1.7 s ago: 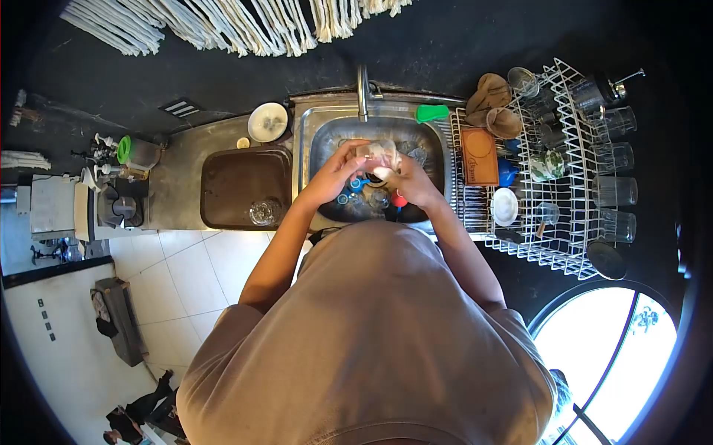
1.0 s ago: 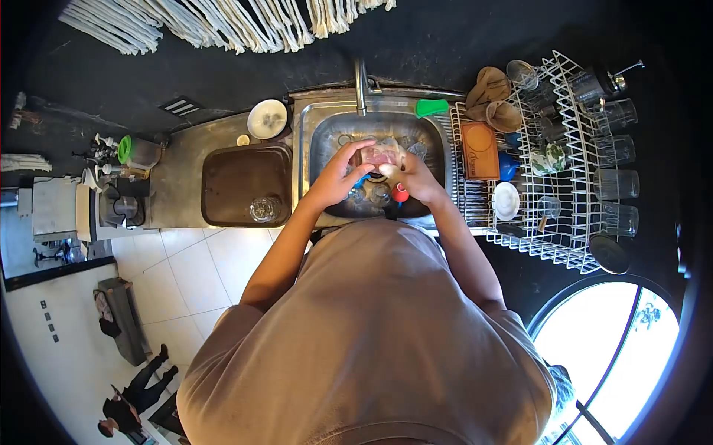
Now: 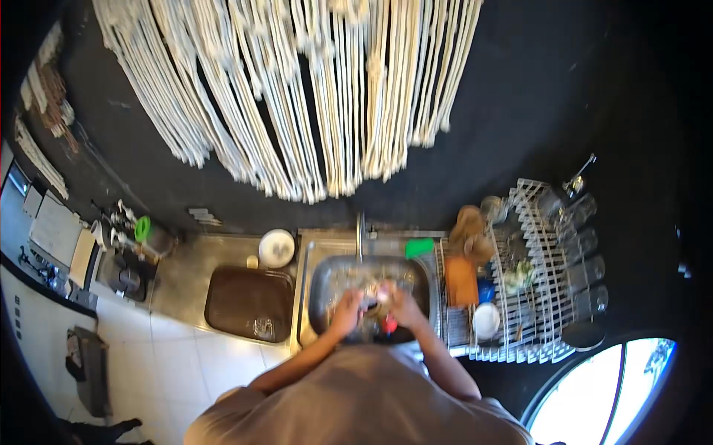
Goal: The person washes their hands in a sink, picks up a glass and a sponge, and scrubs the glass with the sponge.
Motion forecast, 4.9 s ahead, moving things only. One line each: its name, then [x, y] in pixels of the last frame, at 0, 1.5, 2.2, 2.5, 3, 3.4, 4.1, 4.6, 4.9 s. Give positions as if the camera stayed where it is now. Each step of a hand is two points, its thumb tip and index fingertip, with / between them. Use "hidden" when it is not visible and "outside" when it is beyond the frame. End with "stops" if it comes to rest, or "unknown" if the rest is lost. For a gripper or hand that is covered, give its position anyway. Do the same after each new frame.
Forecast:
left hand: [359, 293]/[362, 294] [357, 292]/[369, 303] [360, 294]/[365, 309] [368, 306]/[367, 301] [365, 303]/[365, 299] [367, 300]/[372, 305] [373, 299]/[374, 285] [365, 299]/[367, 290] [359, 294]/[368, 299]
right hand: [381, 297]/[382, 284] [387, 310]/[388, 299] [386, 306]/[384, 297] [386, 308]/[385, 301] [384, 309]/[382, 302] [387, 309]/[386, 302] [393, 301]/[391, 292] [385, 307]/[385, 295] [387, 309]/[386, 301]

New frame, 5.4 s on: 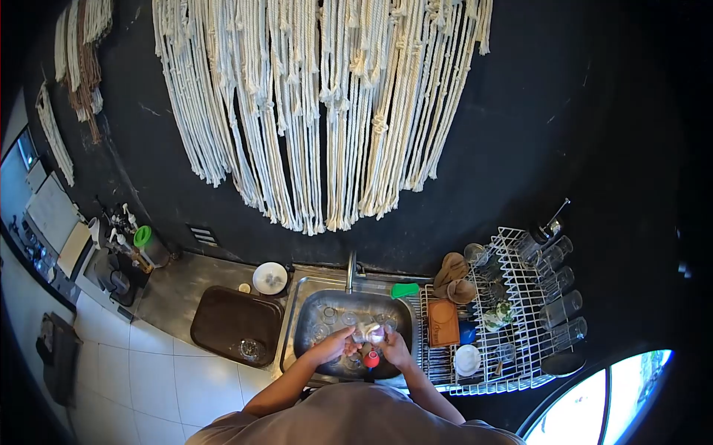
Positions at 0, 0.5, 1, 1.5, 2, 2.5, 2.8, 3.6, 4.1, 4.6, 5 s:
soapy sponge: [377, 335] [373, 332] [365, 333] [361, 337] [369, 335] [373, 329] [369, 334] [362, 334] [365, 333] [368, 325] [372, 330]
left hand: [355, 331]/[361, 331] [353, 330]/[357, 326] [345, 327]/[349, 334] [342, 328]/[346, 332] [354, 331]/[352, 334] [344, 318]/[353, 328] [339, 326]/[347, 322] [346, 328]/[353, 324] [340, 321]/[349, 331] [348, 321]/[357, 324] [347, 318]/[352, 331]
right hand: [375, 340]/[373, 332] [374, 338]/[371, 330] [365, 338]/[364, 332] [360, 340]/[359, 335] [369, 337]/[369, 332] [373, 335]/[369, 326] [366, 340]/[364, 334] [359, 338]/[357, 332] [364, 336]/[363, 328] [366, 331]/[365, 322] [370, 337]/[373, 328]

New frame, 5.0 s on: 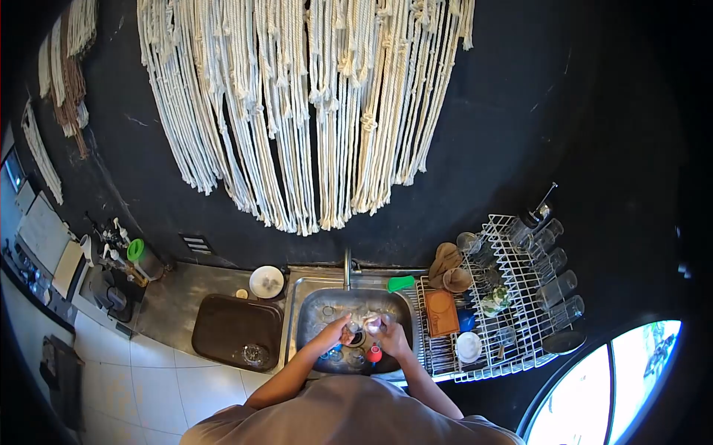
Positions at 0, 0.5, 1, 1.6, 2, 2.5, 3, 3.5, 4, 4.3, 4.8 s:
clear drinking glass: [361, 323] [378, 335] [394, 342] [377, 341] [370, 338] [362, 334] stops
soapy sponge: [373, 325] [390, 337] [407, 341] [390, 345] [383, 340] [378, 335] [374, 341] stops
left hand: [348, 315]/[354, 327] [365, 326]/[371, 339] [381, 338]/[387, 340] [364, 334]/[370, 342] [354, 329]/[361, 337] [348, 324]/[358, 333] [348, 325]/[356, 338] [346, 321]/[351, 335] [347, 324]/[359, 336] [351, 332]/[357, 337] [347, 325]/[354, 336]
right hand: [372, 331]/[375, 323] [389, 344]/[386, 334] [407, 344]/[403, 336] [389, 350]/[390, 336] [382, 345]/[383, 333] [382, 338]/[376, 328] [376, 342]/[376, 333] [369, 342]/[368, 329] [372, 342]/[372, 330] stops

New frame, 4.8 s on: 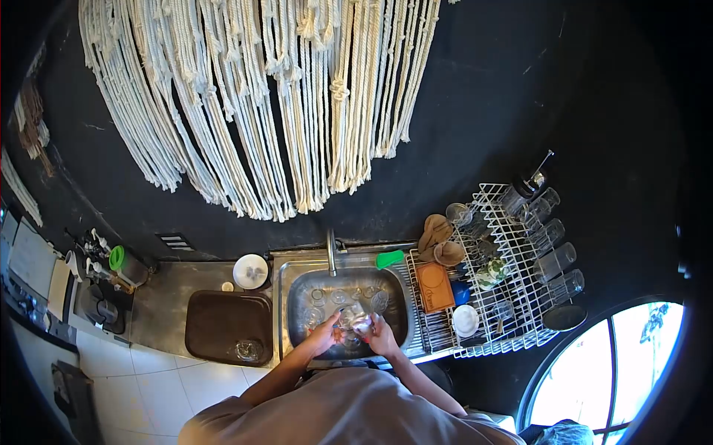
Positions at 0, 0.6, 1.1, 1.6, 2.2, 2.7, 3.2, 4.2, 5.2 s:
soapy sponge: [362, 324] [362, 321] [360, 325] [363, 317] [365, 315] [368, 313] stops
left hand: [337, 312]/[346, 323] [340, 312]/[350, 315] [347, 317]/[347, 307] [341, 310]/[339, 316] [357, 319]/[359, 321] [357, 313]/[361, 316] [351, 312]/[358, 311] [355, 314]/[361, 317] [352, 315]/[357, 311]

